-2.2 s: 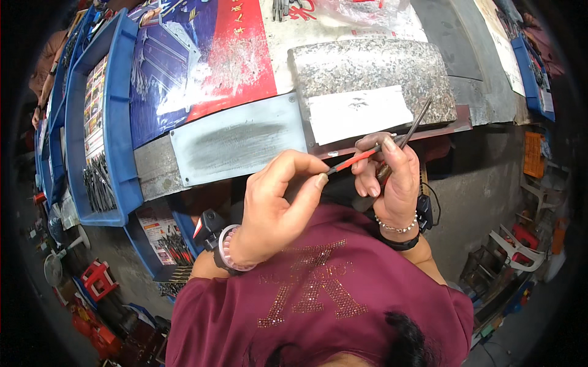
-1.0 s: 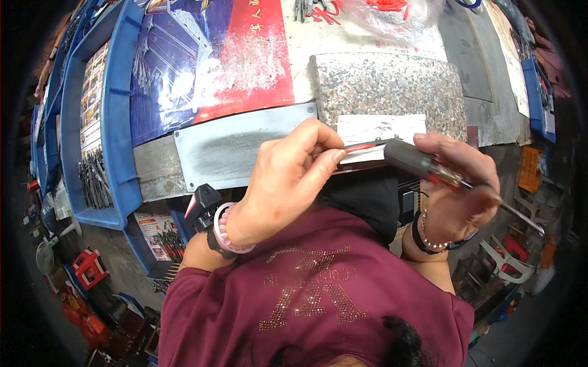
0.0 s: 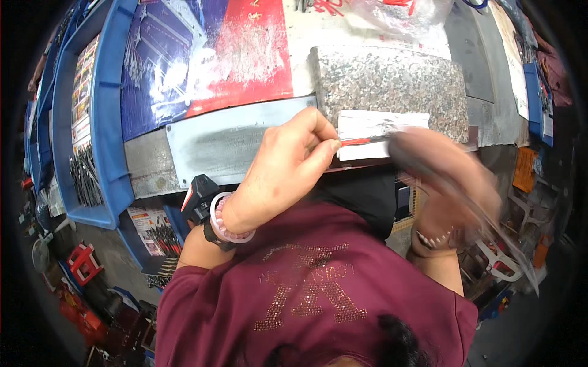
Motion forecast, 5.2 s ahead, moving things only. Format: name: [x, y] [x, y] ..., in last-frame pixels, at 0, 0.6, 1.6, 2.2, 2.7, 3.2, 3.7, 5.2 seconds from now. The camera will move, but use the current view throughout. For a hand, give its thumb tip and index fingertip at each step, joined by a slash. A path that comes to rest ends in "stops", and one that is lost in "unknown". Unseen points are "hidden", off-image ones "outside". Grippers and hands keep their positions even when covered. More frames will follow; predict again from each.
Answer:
screwdriver with black and red handle: [464, 196] [448, 183] [406, 188] [389, 179] [407, 180] [393, 207] [382, 168] [378, 188]
black tweezers with red grip: [360, 141] [356, 141] [365, 172] [361, 173] [375, 183] [369, 198] [333, 169] [347, 202]
left hand: [335, 142]/[329, 142] [331, 144]/[327, 144] [348, 194]/[355, 162] [353, 193]/[360, 167] [352, 198]/[362, 167] [353, 209]/[371, 177] [322, 194]/[326, 156] [337, 206]/[338, 193]
right hand: [411, 147]/[390, 130] [426, 177]/[383, 127] [367, 184]/[370, 169] [366, 169]/[357, 173] [389, 171]/[371, 179] [375, 185]/[378, 188] [359, 164]/[339, 163] [358, 183]/[346, 196]

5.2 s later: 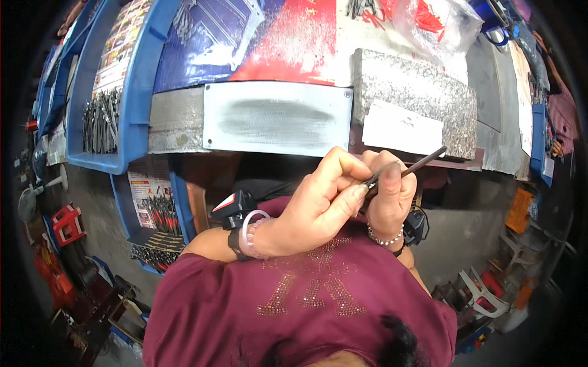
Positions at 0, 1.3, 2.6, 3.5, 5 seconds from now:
screwdriver with black and red handle: [399, 175] [422, 156] [403, 184] [481, 137] [420, 24]
black tweezers with red grip: [372, 181] [379, 150] [216, 34] stops
left hand: [359, 188]/[361, 176] [366, 155]/[379, 130] [311, 3]/outside outside [280, 167]/[283, 152]
right hand: [383, 166]/[367, 182] [425, 142]/[388, 153] [382, 179]/[377, 174] [460, 132]/[461, 130] [421, 36]/[422, 33]

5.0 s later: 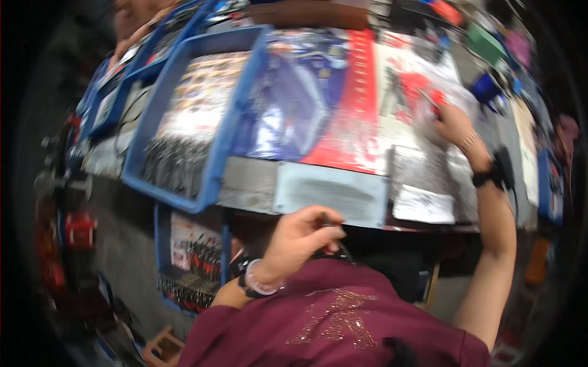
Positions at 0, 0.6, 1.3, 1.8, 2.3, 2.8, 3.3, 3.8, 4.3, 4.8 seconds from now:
screwdriver with black and red handle: [436, 110] [463, 124] [426, 225] [426, 256] [425, 262] [427, 265] [412, 274] [416, 274] [504, 239] [460, 223]
black tweezers: [338, 243] [346, 243] [385, 247] [386, 250] [393, 250] [397, 248] [393, 248] [397, 250] [428, 214] [417, 212]
red plastic grip insert: hidden hidden [402, 240] [399, 235] [398, 236] [400, 238] [392, 238] [396, 239] [427, 213] [415, 211]
left hand: [334, 231]/[337, 220] [339, 219]/[346, 218] [394, 225]/[394, 227] [389, 223]/[391, 219] [385, 217]/[392, 216] [388, 217]/[396, 217] [387, 222]/[393, 219] [394, 226]/[398, 223] [411, 212]/[413, 208] [400, 208]/[405, 205]
right hand: [438, 122]/[438, 118] [453, 138]/[454, 134] [412, 228]/[406, 225] [402, 245]/[406, 233] [406, 248]/[406, 237] [407, 250]/[408, 240] [402, 253]/[402, 244] [394, 261]/[403, 245] [502, 232]/[481, 210] [442, 212]/[436, 207]

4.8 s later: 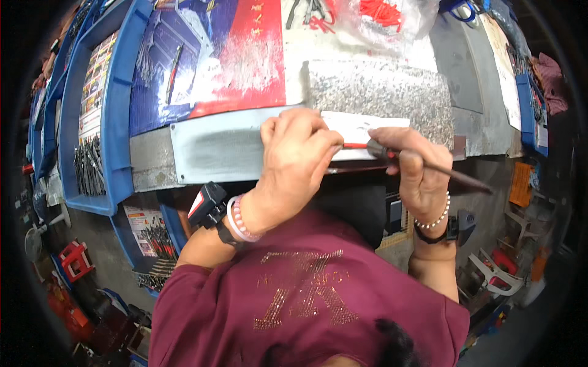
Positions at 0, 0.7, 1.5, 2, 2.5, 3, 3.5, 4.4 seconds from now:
screwdriver with black and red handle: [423, 163] [466, 203] [459, 170] [402, 154] [469, 198] [413, 180] [388, 206] [366, 200]
black tweezers: [358, 147] [362, 147] [361, 147] [339, 144] [360, 145] [376, 174] [362, 189] [352, 173]
red plastic grip insert: [355, 146] [359, 147] [359, 146] [358, 145] [356, 143] [362, 179] hidden hidden
left hand: [334, 144]/[337, 140] [327, 149]/[333, 142] [325, 149]/[330, 142] [325, 149]/[330, 142] [322, 147]/[324, 141] [321, 190]/[321, 182] [336, 204]/[347, 177] [336, 194]/[339, 177]
right hand: [390, 149]/[384, 140] [418, 160]/[400, 142] [458, 154]/[419, 142] [378, 138]/[363, 132] [477, 184]/[446, 165] [384, 176]/[378, 163] [349, 197]/[358, 195] [343, 173]/[351, 177]

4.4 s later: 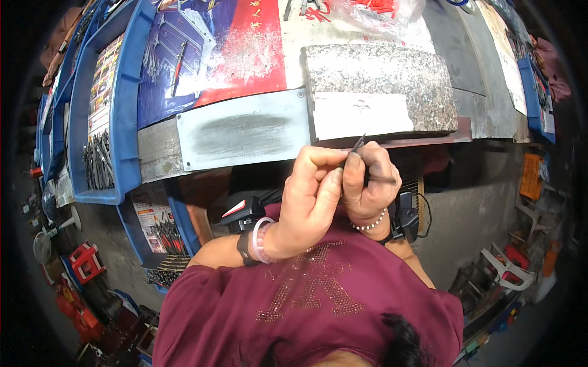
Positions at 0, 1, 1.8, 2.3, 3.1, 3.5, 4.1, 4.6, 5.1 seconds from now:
screwdriver with black and red handle: [369, 178] [383, 151] [384, 170] [377, 189] [380, 152] [373, 151] [491, 160] [461, 97] [427, 150]
black tweezers: [354, 151] [357, 157] [354, 181] [344, 192] [326, 167] [305, 167] [415, 151] [452, 84] [398, 162]
red plastic grip insert: hidden hidden hidden hidden hidden hidden [413, 151] [448, 84] [386, 165]
left hand: [339, 173]/[341, 156] [339, 172]/[346, 151] [342, 188]/[343, 183] [340, 200]/[340, 194] [325, 175]/[343, 144] [317, 171]/[340, 142] [353, 179]/[333, 112] [349, 172]/[344, 118] [386, 181]/[393, 137]
right hand: [345, 152]/[353, 156] [359, 151]/[352, 160] [364, 163]/[356, 189] [351, 177]/[352, 200] [363, 143]/[348, 156] [351, 145]/[345, 154] [484, 148]/[457, 155] [447, 80]/[452, 95] [409, 148]/[398, 169]

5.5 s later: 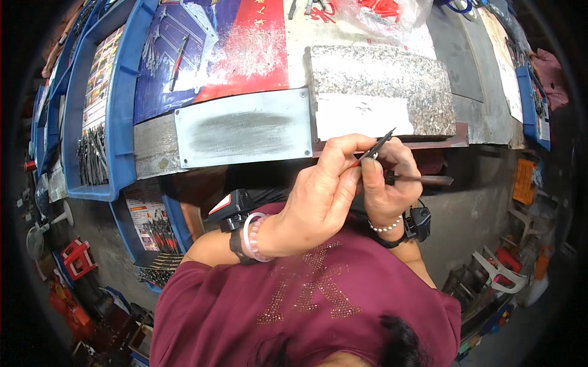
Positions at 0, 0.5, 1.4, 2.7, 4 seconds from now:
screwdriver with black and red handle: [400, 179] [404, 161] [351, 143] [408, 12] [423, 14]
black tweezers: [371, 152] [361, 168] hidden [176, 58] [176, 58]
red plastic grip insert: [357, 163] hidden hidden [173, 60] [173, 60]
left hand: [354, 170]/[365, 139] [351, 174]/[365, 144] [215, 115]/[211, 88] unknown
right hand: [360, 158]/[372, 153] [385, 146]/[374, 155] [331, 131]/[309, 146] [380, 11]/[386, 16] [397, 6]/outside

